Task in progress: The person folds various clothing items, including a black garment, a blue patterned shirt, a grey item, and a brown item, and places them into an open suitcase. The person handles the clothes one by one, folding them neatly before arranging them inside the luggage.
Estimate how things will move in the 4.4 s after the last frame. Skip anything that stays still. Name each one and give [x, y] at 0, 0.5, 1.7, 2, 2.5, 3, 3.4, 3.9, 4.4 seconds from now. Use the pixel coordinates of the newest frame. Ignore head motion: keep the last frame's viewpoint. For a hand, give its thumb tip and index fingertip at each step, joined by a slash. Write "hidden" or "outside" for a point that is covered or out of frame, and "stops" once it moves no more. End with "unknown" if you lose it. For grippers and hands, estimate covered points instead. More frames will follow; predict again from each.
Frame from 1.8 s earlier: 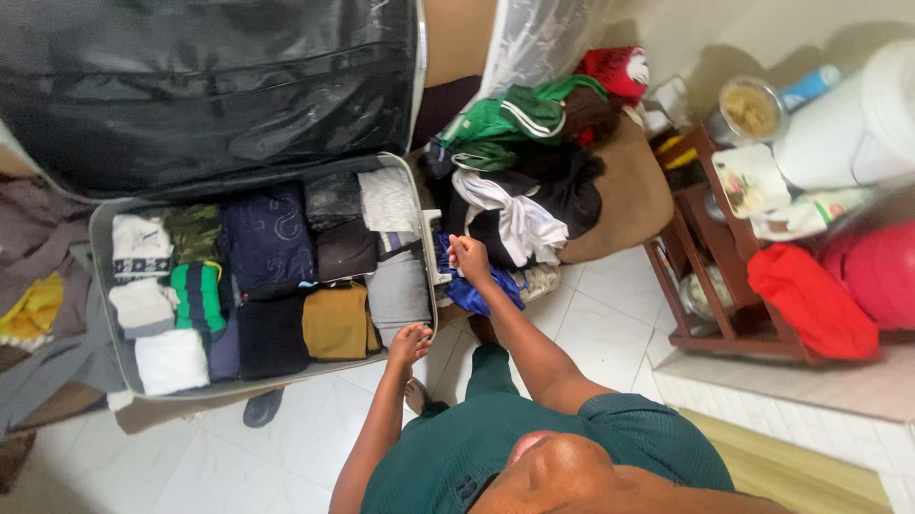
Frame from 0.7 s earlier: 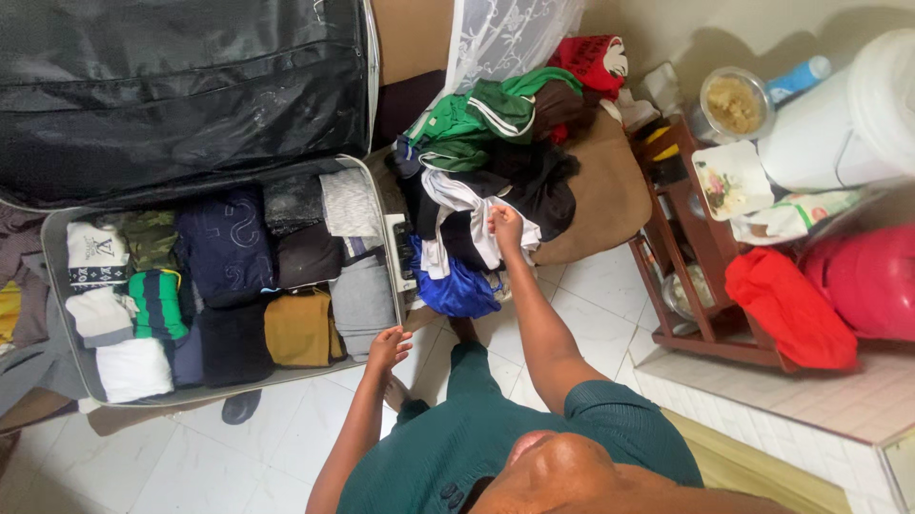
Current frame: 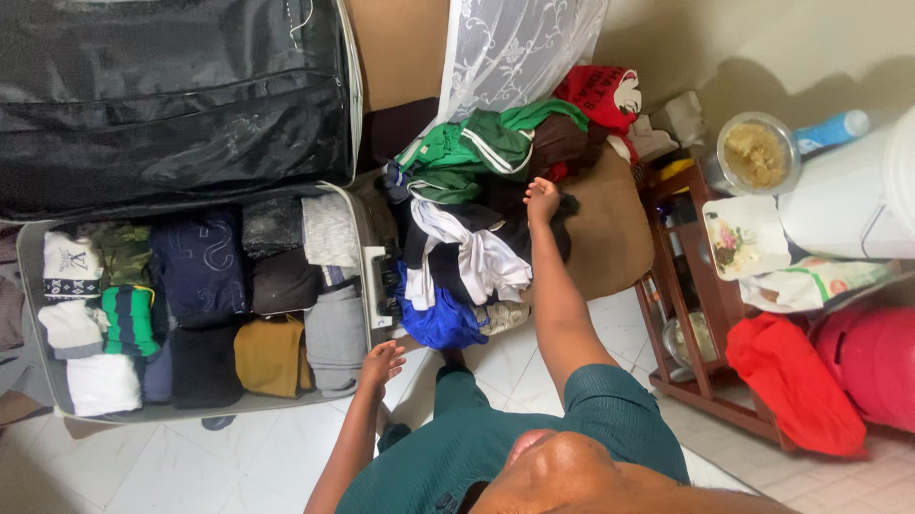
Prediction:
brown shorts: [560, 144] [559, 147] [424, 222] [394, 275] [311, 276] [260, 257] [269, 320] [275, 276] [248, 283]
left hand: [396, 338]/[399, 335] [391, 338]/[393, 336] [363, 290]/[386, 279] [296, 286]/[331, 263] [229, 300]/[250, 270] [224, 318]/[241, 291] [181, 302]/[191, 272] [237, 334]/[237, 305] [217, 352]/[202, 317]
right hand: [534, 174]/[534, 169] [535, 149]/[542, 144] [434, 181]/[443, 175] [362, 301]/[365, 286] [294, 322]/[286, 304] [240, 294]/[225, 271] [269, 401]/[249, 408] [205, 320]/[215, 268] [180, 330]/[180, 307]

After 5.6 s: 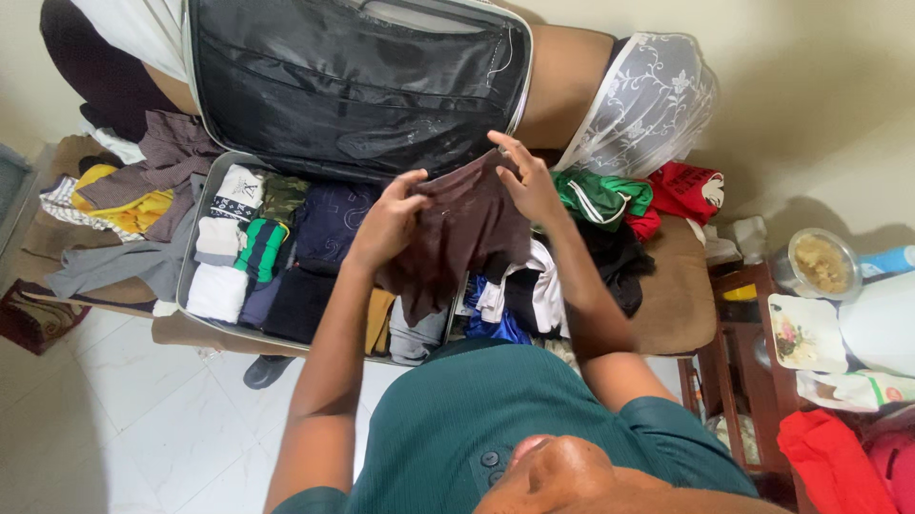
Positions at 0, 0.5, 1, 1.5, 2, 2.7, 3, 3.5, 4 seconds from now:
brown shorts: [457, 228] [463, 217] [434, 161] [433, 208] [440, 227] [441, 227] [440, 223] [433, 213] [431, 208]
left hand: [411, 212]/[426, 195] [399, 211]/[391, 200] [373, 105]/[362, 98] [372, 148]/[378, 148] [417, 168]/[415, 172] [427, 185]/[419, 162] [438, 204]/[428, 174] [427, 187]/[428, 179] [406, 178]/[418, 169]
right hand: [499, 171]/[494, 137] [510, 151]/[503, 139] [522, 93]/[518, 94] [489, 121]/[482, 130] [440, 170]/[434, 169] [448, 175]/[450, 155] [458, 173]/[453, 151] [457, 186]/[461, 175] [452, 168]/[456, 149]

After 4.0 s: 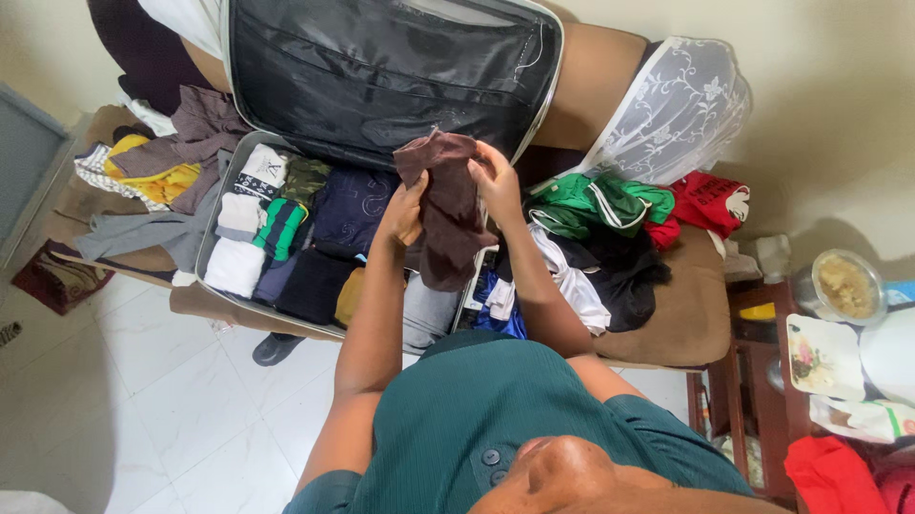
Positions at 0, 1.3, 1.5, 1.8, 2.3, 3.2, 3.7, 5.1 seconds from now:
brown shorts: [448, 204] [480, 167] [480, 178] [469, 189] [446, 185] [478, 181] [466, 190] [461, 187]
left hand: [425, 172]/[438, 164] [486, 217]/[445, 179] [468, 211]/[440, 185] [449, 201]/[434, 185] [460, 190]/[434, 167] [476, 228]/[436, 191] [459, 210]/[442, 195] [471, 202]/[442, 177]
right hand: [472, 166]/[477, 147] [507, 163]/[481, 157] [497, 176]/[474, 168] [478, 191]/[471, 182] [454, 205]/[460, 168] [509, 179]/[488, 169] [499, 186]/[474, 176] [469, 207]/[476, 182]

